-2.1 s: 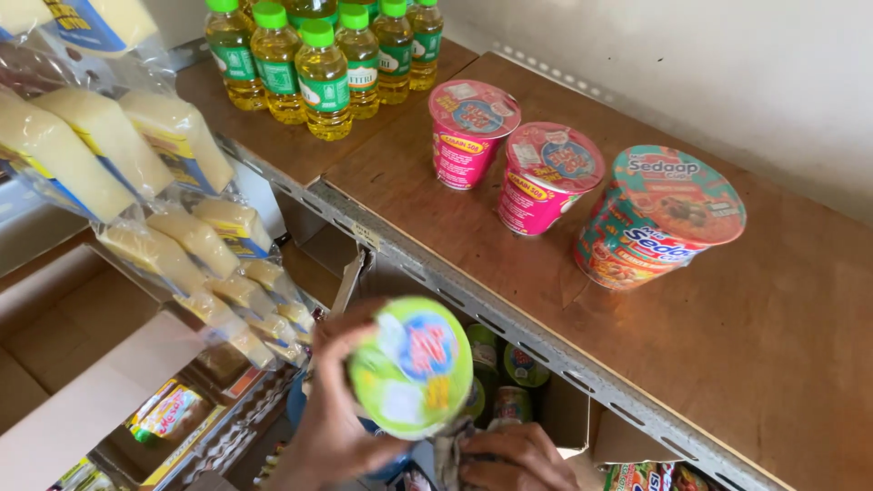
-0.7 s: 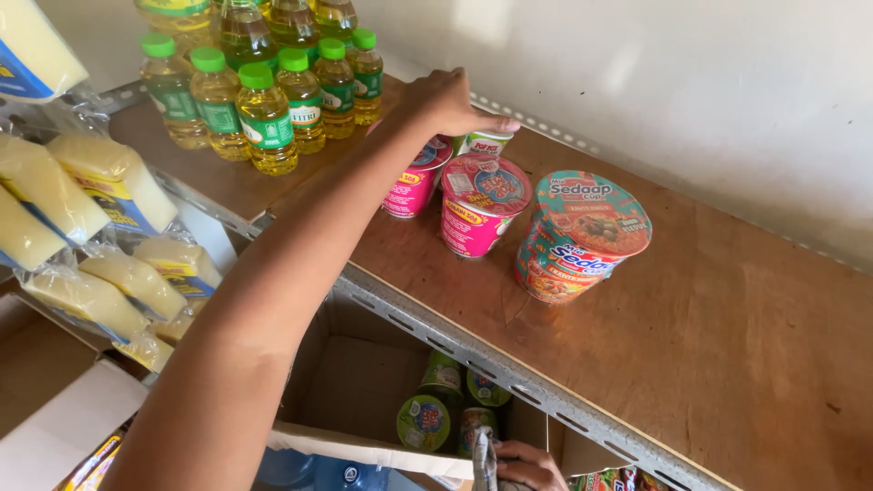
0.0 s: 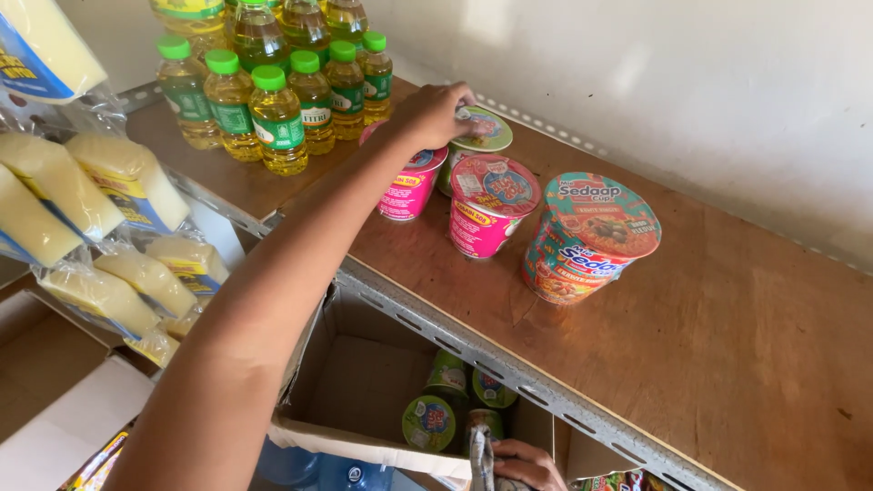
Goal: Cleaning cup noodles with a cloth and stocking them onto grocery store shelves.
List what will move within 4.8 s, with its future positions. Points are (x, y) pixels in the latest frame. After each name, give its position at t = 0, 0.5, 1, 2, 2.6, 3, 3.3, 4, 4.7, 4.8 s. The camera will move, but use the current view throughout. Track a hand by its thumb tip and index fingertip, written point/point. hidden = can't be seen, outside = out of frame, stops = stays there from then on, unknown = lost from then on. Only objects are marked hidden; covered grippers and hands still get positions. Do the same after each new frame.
green Pop Mie noodle cup: (430, 421) (430, 421) (430, 421) (430, 421) (430, 421) (427, 417) (421, 404) (349, 364) (340, 345) (348, 346)
grey checked cloth: (484, 461) (474, 465) (473, 473) outside outside (497, 486) (501, 484) (443, 453) (424, 449) (422, 453)
left hand: (486, 132)/(470, 99) (412, 199)/(429, 109) (461, 220)/(447, 90) (426, 394)/(427, 373) (428, 399)/(429, 393) (427, 402)/(428, 385) (418, 406)/(419, 378) (342, 381)/(347, 361) (392, 443)/(352, 344) (400, 451)/(360, 347)
right hand: (501, 482)/(497, 468) (493, 487)/(490, 467) (486, 488)/(485, 461) outside/(520, 475) outside/(497, 461) (488, 489)/(498, 451) (489, 486)/(502, 452) (438, 435)/(438, 405) (415, 449)/(422, 422) (403, 469)/(406, 438)

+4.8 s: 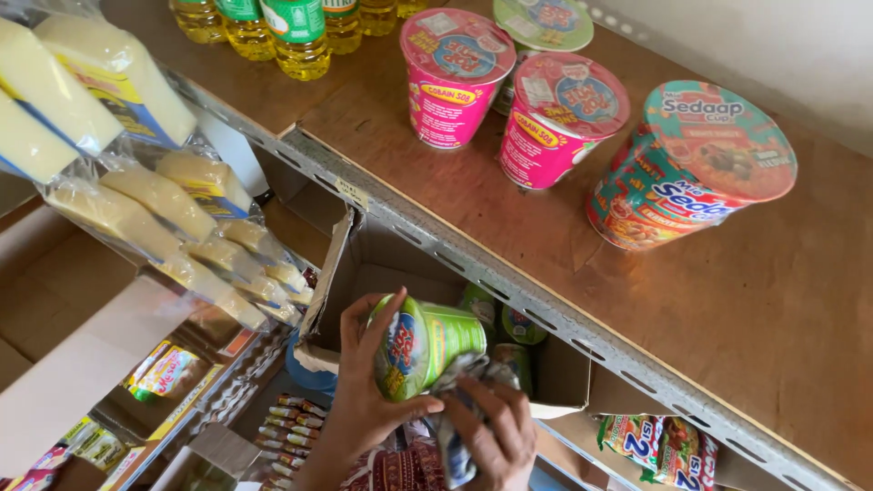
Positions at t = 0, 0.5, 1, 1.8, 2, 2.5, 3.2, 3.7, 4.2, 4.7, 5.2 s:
green Pop Mie noodle cup: (427, 346) (377, 338) (389, 356) (439, 367) (442, 365) (430, 366) (429, 367) (421, 364) (380, 355) (354, 324) (374, 325)
grey checked cloth: (467, 409) (438, 417) (451, 408) (498, 409) (500, 406) (493, 408) (497, 403) (488, 410) (461, 395) (405, 403) (484, 380)
left hand: (445, 408)/(401, 296) (380, 389)/(309, 295) (364, 374)/(373, 295) (418, 386)/(398, 313) (402, 374)/(421, 316) (382, 368)/(415, 331) (376, 357)/(411, 341) (384, 398)/(405, 322) (309, 337)/(379, 311) (287, 350)/(346, 309) (393, 374)/(332, 292)
right hand: (445, 422)/(451, 395) (421, 420)/(428, 393) (428, 404)/(460, 369) (479, 394)/(502, 360) (482, 393)/(504, 357) (466, 396)/(492, 361) (479, 397)/(494, 357) (462, 400)/(484, 368) (447, 401)/(443, 361) (392, 397)/(400, 372) (466, 391)/(471, 359)

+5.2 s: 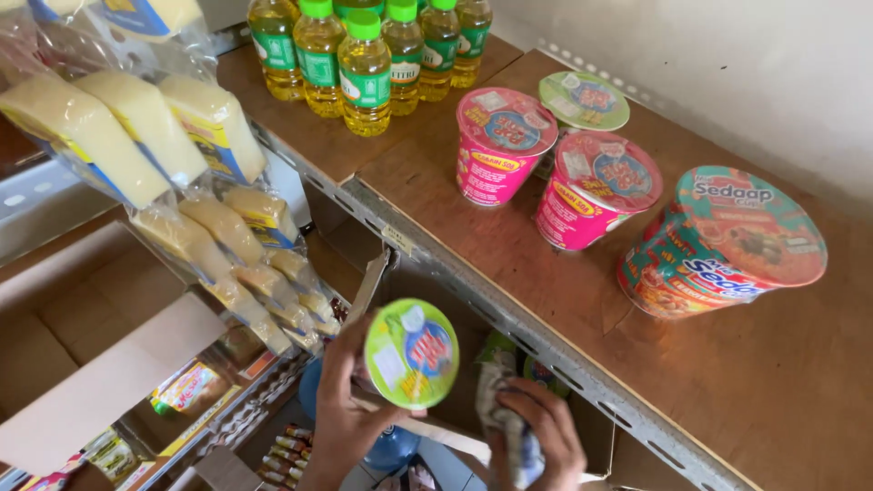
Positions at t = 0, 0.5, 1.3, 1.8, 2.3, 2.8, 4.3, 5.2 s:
green Pop Mie noodle cup: (409, 355) (423, 358) (598, 72) (576, 85) stops
green Pop Mie noodle cup: (498, 352) (498, 352) (498, 352) (498, 352) (498, 352) hidden (496, 371) (411, 370)
teal and orange Sedaap noodle cup: (720, 243) (720, 243) (720, 243) (720, 243) (737, 253) (817, 263) (791, 266) (791, 266)
grey checked cloth: (507, 420) (516, 443) (547, 451) (537, 465) outside outside (558, 475) (459, 437)
left hand: (421, 404)/(372, 321) (426, 424)/(396, 327) (621, 92)/outside (708, 310)/(769, 256) (744, 287)/(784, 267) (791, 328)/(851, 304) (491, 348)/(490, 328) (397, 416)/(400, 363)
right hand: (490, 429)/(497, 397) (514, 465)/(516, 442) (558, 465)/(559, 451) (544, 476)/(543, 455) outside/(593, 482) outside/(588, 478) (554, 476)/(567, 442) (452, 432)/(467, 401)

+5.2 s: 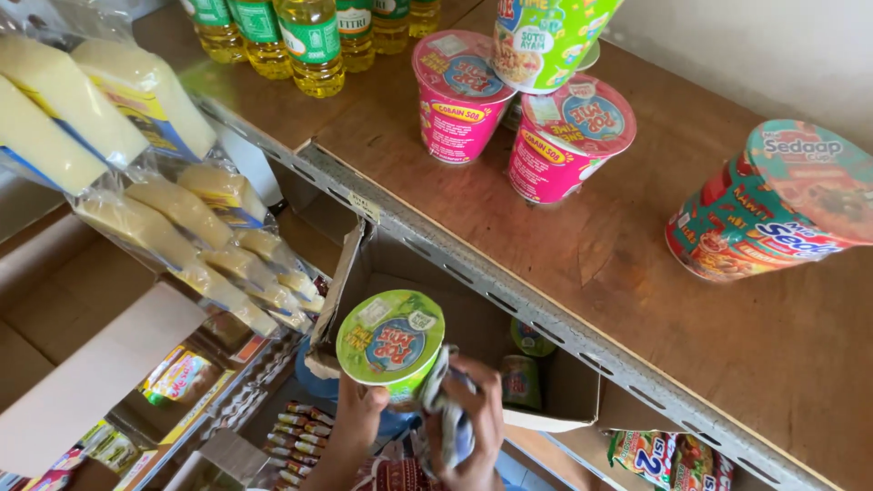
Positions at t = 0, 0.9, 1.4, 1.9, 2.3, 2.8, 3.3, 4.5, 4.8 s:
green Pop Mie noodle cup: (393, 346) (418, 368) (436, 371) (513, 397) (561, 461) (521, 450) (507, 423) (473, 375) (509, 444)
grey checked cloth: (446, 409) (470, 416) (472, 425) (526, 463) outside outside (583, 489) (532, 431) (563, 437)
left hand: (382, 393)/(384, 340) (393, 402)/(390, 331) (396, 403)/(407, 326) (465, 384)/(488, 326) (509, 467)/(555, 371) (446, 460)/(522, 370) (435, 341)/(540, 332) (456, 458)/(411, 301) outside/(505, 400)
right hand: (439, 405)/(451, 373) (471, 407)/(481, 381) (470, 419)/(485, 405) (530, 446)/(540, 429) outside/(607, 474) outside/(564, 481) (555, 490)/(571, 457) (534, 456)/(547, 443) (557, 437)/(576, 408)

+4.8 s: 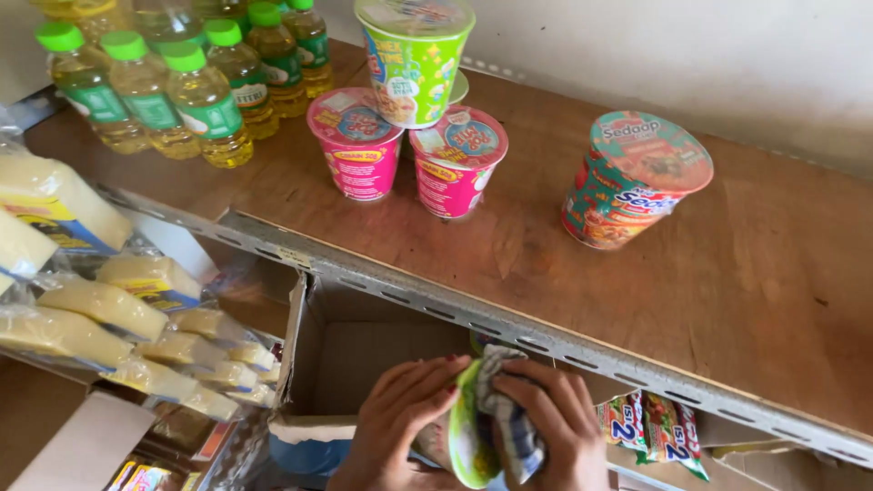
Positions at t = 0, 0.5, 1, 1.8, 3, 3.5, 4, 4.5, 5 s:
green Pop Mie noodle cup: (457, 426) (442, 440) (425, 399) (427, 440) (821, 370) (724, 276) (710, 260) (714, 244) (714, 244)
teal and orange Sedaap noodle cup: (633, 180) (633, 180) (633, 180) (633, 180) (633, 180) (633, 180) (633, 180) (628, 195) (618, 165)
grey checked cloth: (507, 412) (482, 464) (481, 456) (514, 458) (530, 462) (575, 465) (577, 470) (605, 481) outside
left hand: (472, 477)/(445, 387) outside/(427, 402) (399, 455)/(391, 355) (368, 446)/(414, 367) (870, 459)/(844, 300) (743, 312)/(804, 221) (731, 283)/(831, 243) (612, 233)/(689, 139) (634, 194)/(699, 144)
right hand: (504, 415)/(511, 383) (489, 484)/(476, 461) (489, 467)/(498, 431) (497, 463)/(504, 417) (537, 480)/(532, 468) (582, 485)/(575, 472) (584, 490)/(580, 475) outside/(612, 481) outside/(611, 468)

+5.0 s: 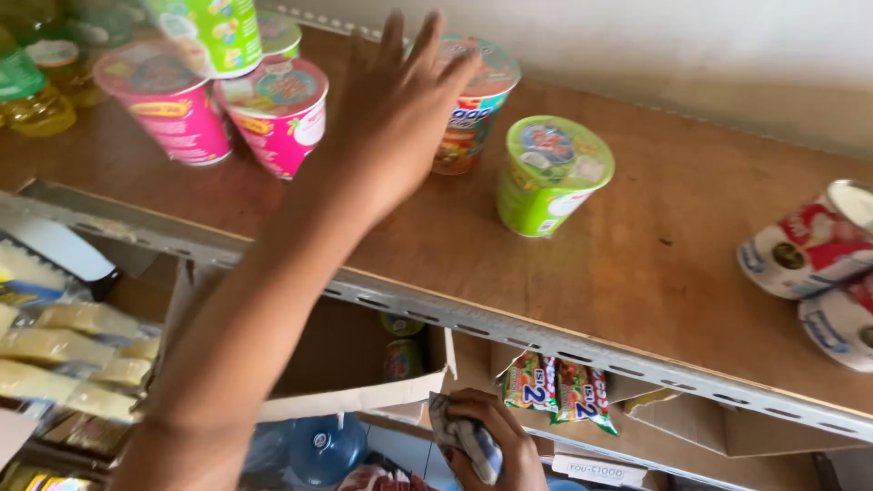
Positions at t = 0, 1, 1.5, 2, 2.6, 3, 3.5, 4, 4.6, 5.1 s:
green Pop Mie noodle cup: (401, 323) (329, 336) (262, 349) (231, 390) (259, 368) (275, 384) (263, 368) (255, 350) (261, 362) (212, 380)
grey checked cloth: (464, 436) (412, 397) (309, 411) (260, 413) (312, 423) (331, 421) (292, 436) (295, 415) (308, 405) (304, 411)
left hand: (416, 117)/(465, 57) (397, 294)/(389, 273) (232, 373)/(241, 304) (154, 390)/(208, 333) (177, 416)/(222, 339) (202, 416)/(265, 364) (256, 428)/(241, 360) (200, 398)/(225, 327) (209, 373)/(237, 321) (116, 391)/(213, 321)
right hand: (456, 447)/(458, 403) (418, 410)/(412, 354) (310, 428)/(299, 380) (246, 418)/(245, 381) (298, 403)/(319, 369) (314, 390)/(325, 353) (278, 430)/(302, 396) (287, 402)/(301, 364) (302, 403)/(312, 360) (292, 394)/(292, 364)

